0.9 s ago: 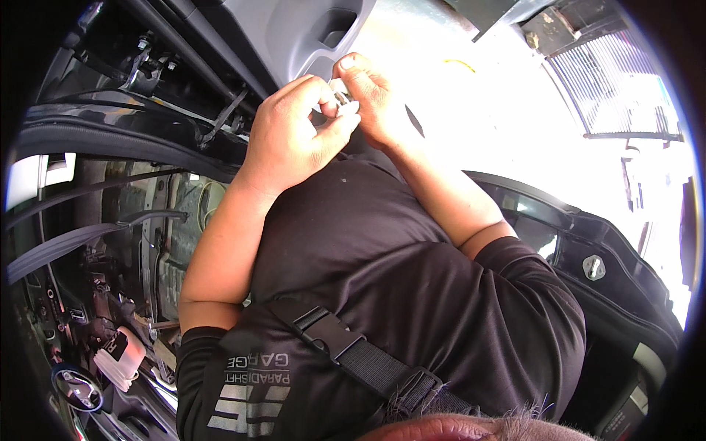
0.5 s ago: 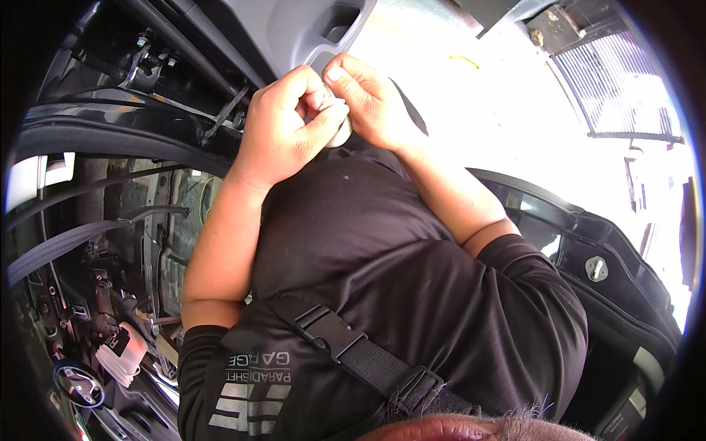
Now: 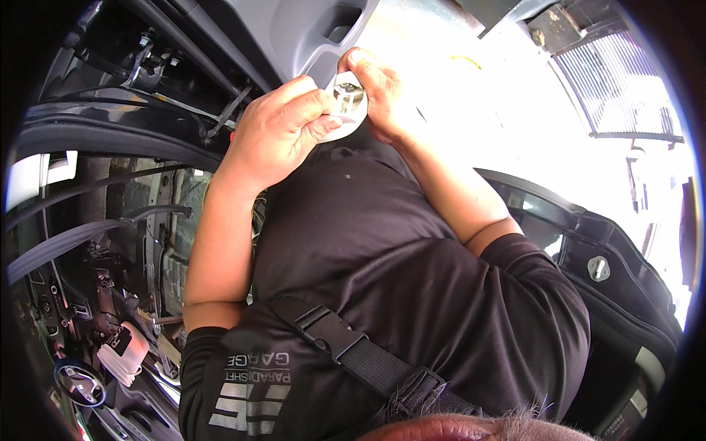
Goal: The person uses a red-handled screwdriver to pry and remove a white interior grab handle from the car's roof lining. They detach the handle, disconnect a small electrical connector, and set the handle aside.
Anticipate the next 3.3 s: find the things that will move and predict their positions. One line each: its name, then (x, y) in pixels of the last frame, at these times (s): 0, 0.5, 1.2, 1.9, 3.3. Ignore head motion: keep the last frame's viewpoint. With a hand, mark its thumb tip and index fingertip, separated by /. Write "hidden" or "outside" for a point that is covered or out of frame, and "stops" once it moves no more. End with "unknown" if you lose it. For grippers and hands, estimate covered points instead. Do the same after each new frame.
white grab handle: (347, 112) (351, 108) (349, 123) (322, 161) (358, 90)
red-handled screwdriver: (233, 137) (244, 148) (221, 193) (206, 230) (412, 178)
left hand: (337, 119)/(326, 112) (346, 105)/(332, 105) (349, 100)/(338, 82) (304, 200)/(282, 157) (353, 89)/(343, 91)
right hand: (352, 60)/(340, 78) (358, 58)/(345, 75) (355, 67)/(333, 64) (354, 55)/(326, 81) (404, 175)/(409, 179)

